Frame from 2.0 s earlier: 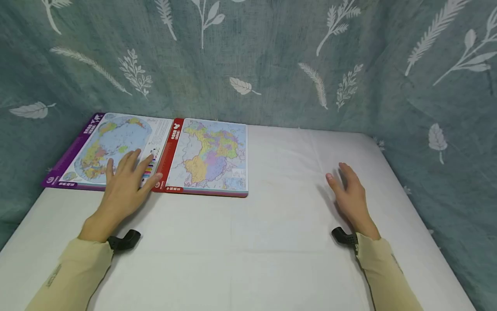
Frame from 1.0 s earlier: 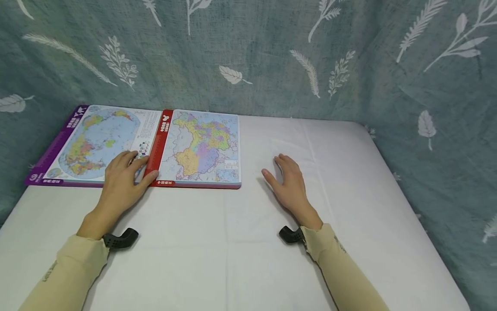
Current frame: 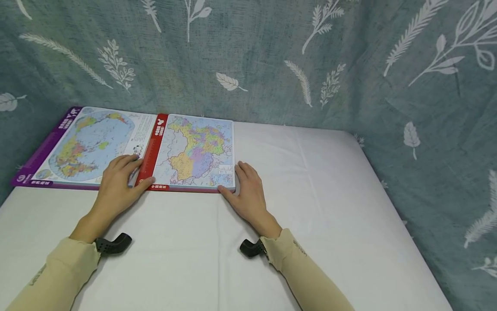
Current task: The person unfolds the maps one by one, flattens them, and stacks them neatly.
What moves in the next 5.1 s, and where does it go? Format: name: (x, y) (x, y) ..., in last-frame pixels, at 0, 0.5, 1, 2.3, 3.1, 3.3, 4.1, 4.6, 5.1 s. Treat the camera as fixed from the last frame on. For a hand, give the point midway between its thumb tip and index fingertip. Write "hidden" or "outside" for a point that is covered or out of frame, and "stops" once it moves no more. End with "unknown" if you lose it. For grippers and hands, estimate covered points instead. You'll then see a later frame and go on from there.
red-edged folding China map: (190, 153) (191, 152) (192, 151) (202, 147) (206, 147) (211, 147) (217, 150) (224, 149) (230, 150)
right hand: (235, 175) (235, 174) (237, 173) (252, 172) (262, 172) (268, 173) (280, 173) (289, 174) (296, 174)

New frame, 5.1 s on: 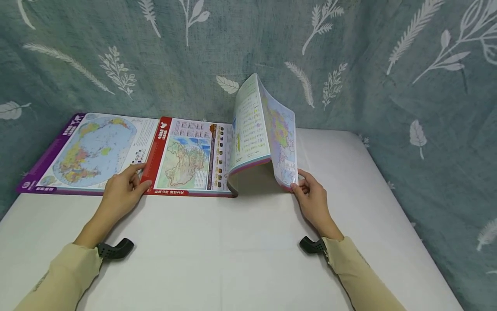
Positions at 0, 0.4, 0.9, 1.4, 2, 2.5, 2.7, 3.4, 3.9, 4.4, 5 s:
red-edged folding China map: (231, 153) (235, 153) (240, 153) (242, 153) (242, 154) (246, 153) (249, 154) (256, 154) (261, 157) (265, 165) (264, 165)
right hand: (299, 176) (300, 176) (307, 175) (317, 176) (327, 176) (339, 178) (342, 178) (361, 184) (376, 188) (390, 193) (381, 192)

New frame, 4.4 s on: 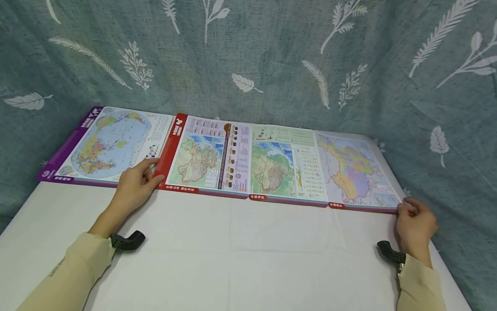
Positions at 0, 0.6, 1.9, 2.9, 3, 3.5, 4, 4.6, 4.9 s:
left hand: (171, 168) (169, 166) (153, 161) (117, 156) (110, 155) (92, 157) unknown
right hand: (407, 199) (397, 198) (346, 178) (271, 170) (256, 171) (214, 173) (184, 179) (156, 180) (155, 181)

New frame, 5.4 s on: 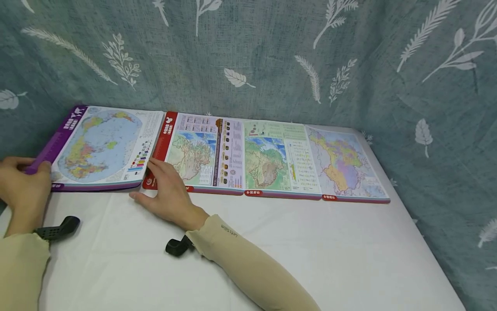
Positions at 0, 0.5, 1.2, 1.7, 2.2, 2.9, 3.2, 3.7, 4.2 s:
purple-edged folding world map: (98, 147) (108, 148) (130, 148) (148, 150) (160, 151) (181, 151) (189, 153) (198, 154) (199, 153)
left hand: (54, 161) (62, 160) (86, 161) (104, 163) (122, 165) (142, 168) (150, 170) (158, 171) (159, 172)
right hand: (148, 176) (161, 173) (178, 173) (193, 176) (206, 177) (222, 179) (231, 180) (237, 182) (239, 182)

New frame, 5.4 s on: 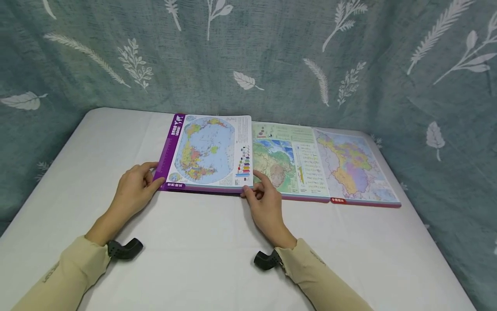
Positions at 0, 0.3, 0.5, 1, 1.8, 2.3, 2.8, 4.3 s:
purple-edged folding world map: (208, 153) (211, 150) (213, 149) (221, 148) (232, 147) (239, 149) (246, 150) (262, 151)
right hand: (254, 177) (259, 174) (262, 174) (272, 173) (287, 173) (299, 173) (314, 175) (347, 179)

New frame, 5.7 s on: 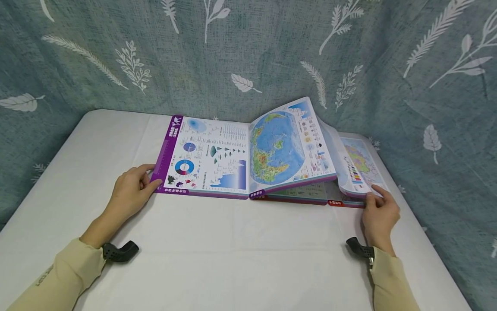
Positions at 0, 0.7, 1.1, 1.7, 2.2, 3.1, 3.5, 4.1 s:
right hand: (374, 187) (389, 192) (398, 194) (404, 198) (401, 196) (399, 199) (397, 199) (399, 195)

